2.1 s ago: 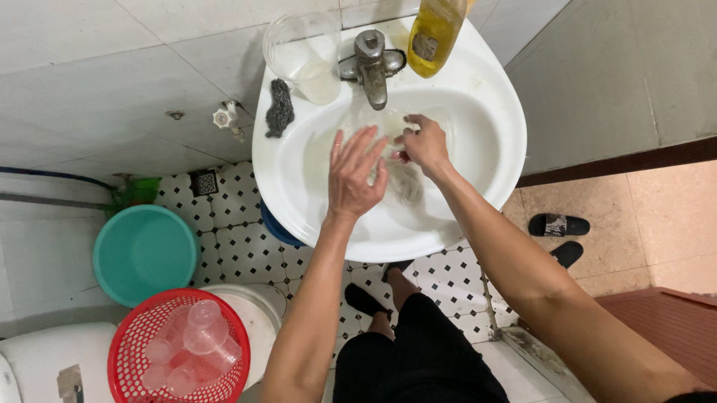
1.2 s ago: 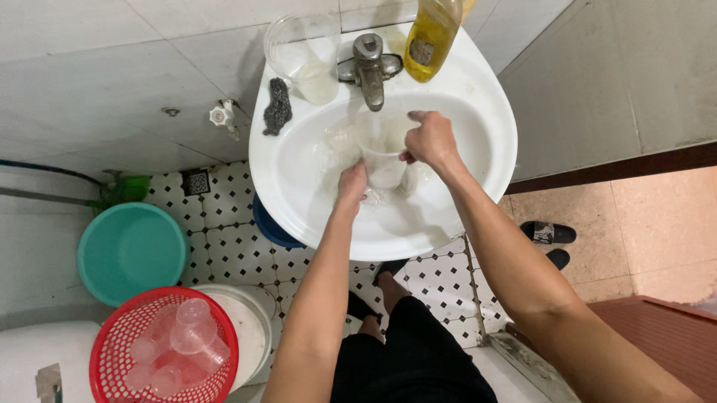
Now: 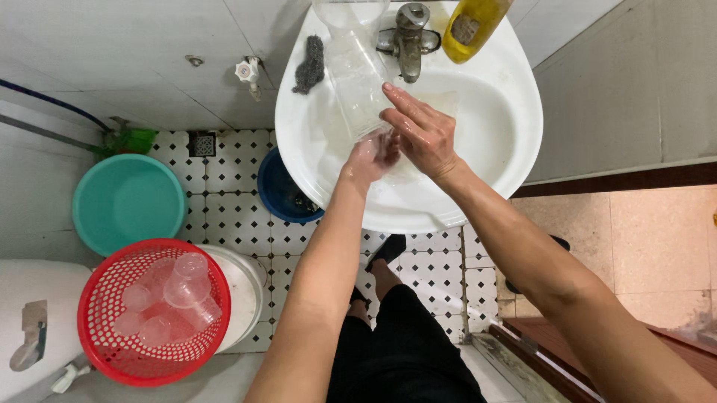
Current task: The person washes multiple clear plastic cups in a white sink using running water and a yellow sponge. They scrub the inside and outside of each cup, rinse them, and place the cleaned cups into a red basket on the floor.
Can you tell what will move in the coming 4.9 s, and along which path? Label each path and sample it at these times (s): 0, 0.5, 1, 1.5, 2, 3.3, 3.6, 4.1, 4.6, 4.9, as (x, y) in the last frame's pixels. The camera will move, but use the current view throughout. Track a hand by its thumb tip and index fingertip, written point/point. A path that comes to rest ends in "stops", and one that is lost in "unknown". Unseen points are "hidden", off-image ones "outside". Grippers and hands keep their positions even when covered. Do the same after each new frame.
clear plastic cup: (361, 92) (328, 114) (125, 290) (139, 356) (133, 348) stops
clear plastic cup: hidden hidden hidden hidden hidden (402, 119) (391, 116) (391, 117) (390, 123) (394, 142)
grey-white dishcloth: (420, 162) (420, 162) (420, 162) (420, 162) (420, 162) (437, 143) (436, 146) (416, 128) (396, 147) (401, 153)
left hand: (381, 123)/(390, 126) (352, 108)/(318, 81) (136, 271)/(105, 306) (168, 335)/(125, 364) (149, 266)/(109, 275) (398, 101)/(366, 119) (398, 98)/(362, 117) (395, 105)/(367, 125) (388, 112)/(384, 124) (385, 121)/(396, 133)
right hand: (402, 116)/(391, 114) (390, 140)/(385, 122) (288, 183)/(271, 171) (242, 239)/(230, 237) (298, 161)/(289, 151) (442, 131)/(435, 143) (440, 135)/(438, 146) (425, 111)/(403, 111) (393, 141)/(385, 128) (394, 165)/(382, 149)

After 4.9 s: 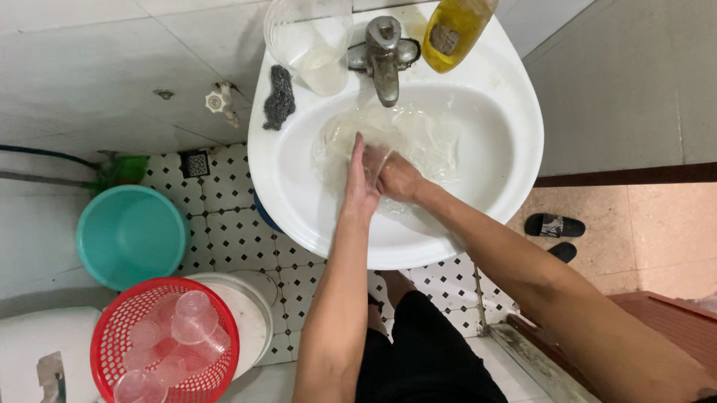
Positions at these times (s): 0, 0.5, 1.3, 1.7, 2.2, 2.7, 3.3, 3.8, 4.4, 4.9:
clear plastic cup: (367, 157) (366, 152) (355, 152) (361, 144) (359, 153) (358, 154) (355, 165) (375, 156) (374, 163) (384, 170)
grey-white dishcloth: (376, 168) (377, 161) (359, 160) (358, 144) (360, 159) (360, 160) (363, 169) (407, 154) (400, 174) (389, 156)
left hand: (354, 139)/(371, 144) (345, 131)/(373, 136) (318, 139)/(337, 145) (329, 120)/(352, 117) (331, 126)/(349, 128) (330, 140)/(351, 131) (336, 137)/(361, 140) (340, 139)/(331, 138) (348, 141)/(350, 134) (359, 155)/(374, 158)
right hand: (372, 179)/(359, 162) (374, 167)/(360, 159) (369, 161)/(356, 149) (361, 133)/(348, 124) (354, 156)/(343, 136) (352, 153)/(343, 142) (361, 174)/(344, 159) (409, 147)/(411, 134) (393, 177)/(390, 160) (382, 136)/(379, 143)

